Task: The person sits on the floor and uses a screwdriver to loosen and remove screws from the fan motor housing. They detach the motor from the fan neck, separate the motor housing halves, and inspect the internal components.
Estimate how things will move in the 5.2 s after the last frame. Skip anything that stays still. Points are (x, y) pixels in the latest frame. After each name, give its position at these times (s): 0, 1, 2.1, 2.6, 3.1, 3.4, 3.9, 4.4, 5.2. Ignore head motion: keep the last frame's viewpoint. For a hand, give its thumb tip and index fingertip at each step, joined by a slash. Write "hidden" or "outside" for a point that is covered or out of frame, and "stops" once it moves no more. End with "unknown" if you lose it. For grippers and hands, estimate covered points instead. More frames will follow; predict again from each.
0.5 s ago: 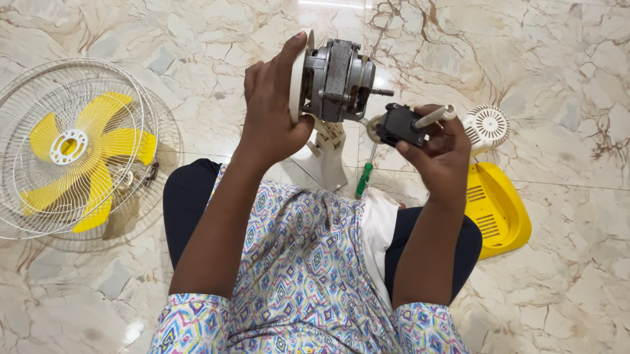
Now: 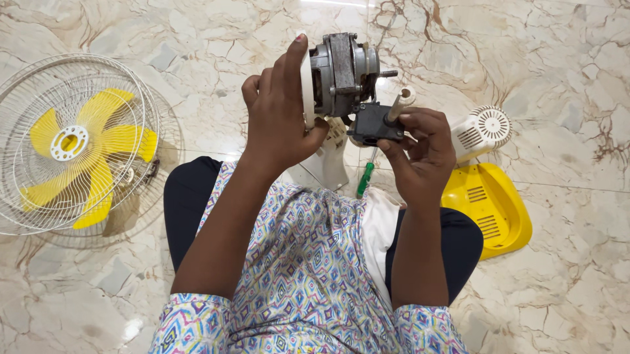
metal fan motor with white front plate: (337, 75) (328, 85) (319, 83) (319, 83) (319, 83) (319, 83) (322, 85) (323, 87) (318, 97)
black oscillation gearbox with white knob: (377, 123) (397, 128) (366, 149) (312, 166) (310, 149) (312, 148) (320, 152) (315, 150) (334, 153)
white vented motor cover: (477, 134) (477, 134) (477, 134) (477, 134) (477, 134) (475, 128) (467, 133) (490, 104) (410, 174)
left hand: (323, 125)/(297, 43) (294, 100)/(306, 35) (297, 142)/(265, 107) (327, 172)/(317, 152) (330, 159)/(273, 105) (334, 160)/(274, 103) (339, 167)/(283, 87) (334, 158)/(286, 83) (355, 165)/(276, 85)
right hand: (380, 142)/(407, 120) (397, 149)/(414, 118) (368, 179)/(375, 135) (330, 192)/(331, 159) (404, 153)/(416, 123) (474, 131)/(519, 121) (453, 129)/(501, 121) (504, 155)/(515, 127) (411, 225)/(439, 191)

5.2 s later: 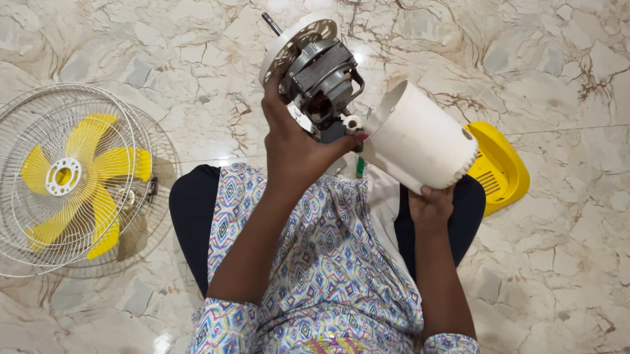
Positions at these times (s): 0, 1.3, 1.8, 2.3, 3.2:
black oscillation gearbox with white knob: (343, 129) (403, 122) (408, 125) (412, 109) (372, 144)
white vented motor cover: (418, 138) (443, 148) (445, 147) (429, 142) (402, 172)
left hand: (365, 138)/(273, 69) (390, 114)/(374, 91) (421, 123)/(437, 92) (429, 96)/(432, 75) (371, 144)/(393, 119)
right hand: (424, 190)/(446, 152) (460, 190)/(451, 149) (457, 184)/(445, 147) (436, 184)/(436, 153) (384, 199)/(451, 193)

